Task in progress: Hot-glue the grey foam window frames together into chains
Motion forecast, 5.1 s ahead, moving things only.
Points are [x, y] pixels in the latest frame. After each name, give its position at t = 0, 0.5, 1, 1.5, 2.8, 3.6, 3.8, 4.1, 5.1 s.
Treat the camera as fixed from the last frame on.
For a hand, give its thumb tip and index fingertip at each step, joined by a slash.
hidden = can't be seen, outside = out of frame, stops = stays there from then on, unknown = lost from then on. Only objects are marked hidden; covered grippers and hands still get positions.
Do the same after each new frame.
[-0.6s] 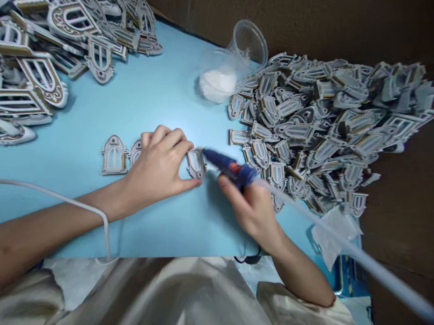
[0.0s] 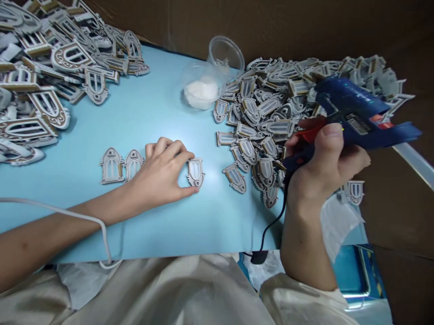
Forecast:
blue hot glue gun: [353, 117] [363, 130] [246, 166] [212, 183] [205, 185] [205, 185] [205, 185] [205, 185] [323, 138]
grey foam window frame: hidden [159, 172] [185, 173] [185, 172] [185, 171] [185, 171] [185, 171] [185, 171] [186, 177]
left hand: [196, 187]/[193, 162] [157, 181]/[162, 157] [182, 186]/[184, 157] [182, 184]/[184, 158] [184, 184]/[183, 158] [183, 185]/[181, 157] [183, 185]/[181, 157] [183, 185]/[181, 157] [182, 192]/[191, 156]
right hand: [334, 119]/[299, 127] [331, 131]/[307, 135] [230, 175]/[227, 180] [205, 191]/[225, 207] [201, 194]/[208, 204] [201, 194]/[210, 206] [200, 195]/[210, 206] [200, 195]/[212, 206] [299, 140]/[275, 151]

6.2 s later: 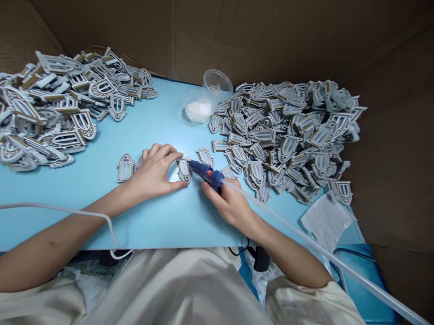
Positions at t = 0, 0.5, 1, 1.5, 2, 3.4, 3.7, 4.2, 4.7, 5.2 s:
blue hot glue gun: [207, 174] [203, 175] [203, 176] [202, 176] [203, 176] [331, 128] [273, 146] [209, 170] [209, 173] [204, 180]
grey foam window frame: [184, 171] [184, 170] [184, 170] [184, 171] [183, 171] [195, 173] stops
grey foam window frame: [139, 164] [139, 164] [139, 164] [139, 164] [139, 164] [139, 164] [146, 172] [163, 169] [181, 172] [184, 171]
left hand: [186, 182]/[184, 159] [187, 180]/[183, 160] [188, 181]/[184, 161] [189, 181]/[184, 161] [189, 181]/[184, 161] [192, 178]/[188, 149] [148, 183]/[153, 161] [164, 181]/[161, 160] [179, 184]/[179, 163] [183, 184]/[182, 160]
right hand: [203, 181]/[215, 193] [198, 182]/[207, 192] [199, 182]/[207, 193] [199, 183]/[209, 193] [198, 182]/[206, 193] [317, 129]/[289, 137] [257, 153]/[247, 155] [202, 179]/[205, 188] [202, 181]/[212, 193] [200, 188]/[212, 198]

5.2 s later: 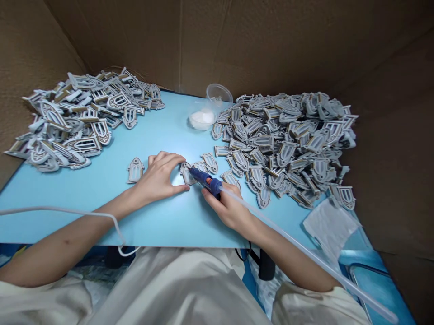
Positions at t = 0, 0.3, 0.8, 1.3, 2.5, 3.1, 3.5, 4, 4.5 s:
blue hot glue gun: [207, 181] [205, 182] [204, 181] [204, 181] [203, 182] [210, 173] [308, 135] [324, 138] [329, 140]
left hand: [187, 186]/[186, 164] [188, 185]/[186, 163] [187, 185]/[187, 165] [188, 187]/[187, 164] [187, 185]/[187, 164] [186, 184]/[187, 165] [184, 186]/[187, 166] [178, 178]/[187, 158] [176, 180]/[187, 167]
right hand: [203, 189]/[214, 199] [201, 189]/[210, 198] [201, 188]/[209, 197] [201, 188]/[206, 197] [200, 189]/[205, 198] [208, 175]/[216, 187] [295, 135]/[274, 145] [309, 136]/[290, 146] [310, 137]/[294, 148]

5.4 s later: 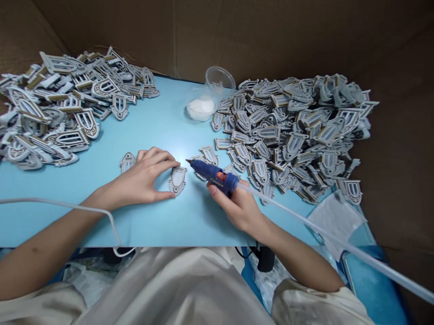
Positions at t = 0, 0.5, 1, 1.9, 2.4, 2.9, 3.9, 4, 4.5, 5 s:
blue hot glue gun: [216, 176] [198, 183] [198, 183] [199, 181] [199, 181] [199, 181] [236, 150] [310, 122] [357, 122] [365, 123]
left hand: [176, 193]/[181, 167] [185, 189]/[178, 168] stops
right hand: [208, 184]/[215, 195] [195, 191]/[204, 200] [194, 191]/[202, 200] [195, 189]/[209, 199] [195, 188]/[210, 199] [196, 189]/[210, 199] [224, 153]/[227, 166] [292, 128]/[277, 138] [340, 123]/[316, 132] [350, 122]/[325, 128]

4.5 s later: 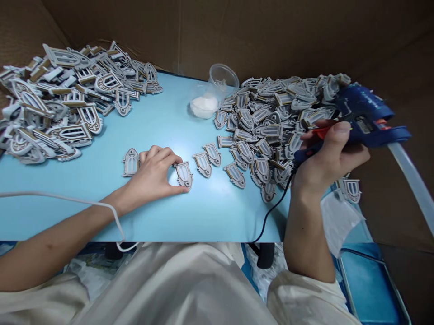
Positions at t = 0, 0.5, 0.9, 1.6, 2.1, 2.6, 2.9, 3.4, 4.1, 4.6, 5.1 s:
blue hot glue gun: [363, 120] [370, 121] [378, 121] [374, 123] [332, 128] [215, 173] [200, 179] [197, 179] [197, 180] [197, 180] [374, 136]
grey foam window frame: [183, 174] [184, 175] [194, 169] stops
grey foam window frame: [131, 162] [131, 162] [131, 162] [131, 162] [165, 174] [180, 171] [179, 172] [178, 172] [178, 172] [178, 172] [181, 176]
left hand: [185, 188]/[181, 167] [186, 188]/[182, 166] [182, 186]/[179, 153] [146, 169]/[146, 146] [167, 188]/[168, 163] [178, 189]/[176, 157] [178, 187]/[176, 159] [179, 186]/[177, 160] [180, 186]/[177, 161] [180, 186]/[178, 161] [181, 191]/[179, 165]
right hand: [346, 121]/[321, 130] [356, 121]/[329, 126] [361, 121]/[332, 130] [356, 122]/[331, 133] [313, 128]/[292, 133] [209, 183]/[218, 195] [196, 187]/[207, 198] [194, 188]/[200, 196] [194, 188]/[200, 196] [194, 190]/[200, 198] [431, 117]/[368, 129]

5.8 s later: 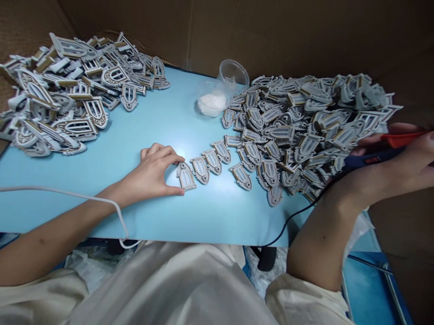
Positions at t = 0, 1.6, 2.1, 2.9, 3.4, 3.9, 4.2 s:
blue hot glue gun: [390, 149] hidden hidden [385, 145] [253, 165] [235, 172] [209, 185]
grey foam window frame: [185, 176] [186, 179] [183, 180] [183, 181] [173, 178] [176, 180] [180, 183]
left hand: [185, 192]/[184, 164] [190, 168]/[187, 173] [72, 74]/[41, 81] [179, 190]/[195, 168] [171, 193]/[172, 165] [167, 194]/[182, 169] [177, 198]/[177, 171]

